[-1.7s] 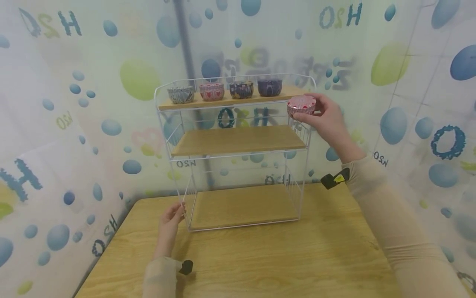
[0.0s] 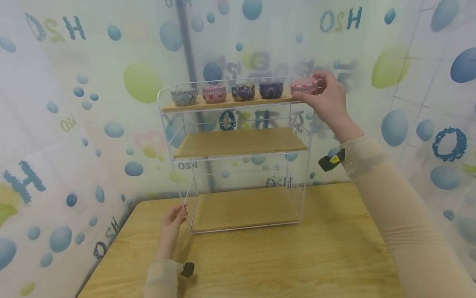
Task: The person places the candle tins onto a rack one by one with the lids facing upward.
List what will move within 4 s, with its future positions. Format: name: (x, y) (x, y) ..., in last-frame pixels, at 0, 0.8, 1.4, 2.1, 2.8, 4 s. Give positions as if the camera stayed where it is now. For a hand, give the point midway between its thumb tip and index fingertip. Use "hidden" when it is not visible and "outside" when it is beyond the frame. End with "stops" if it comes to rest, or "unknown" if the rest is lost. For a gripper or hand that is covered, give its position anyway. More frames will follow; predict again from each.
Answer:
right hand: (300, 84) (298, 84) (298, 82) (299, 79) (309, 86) (315, 164)

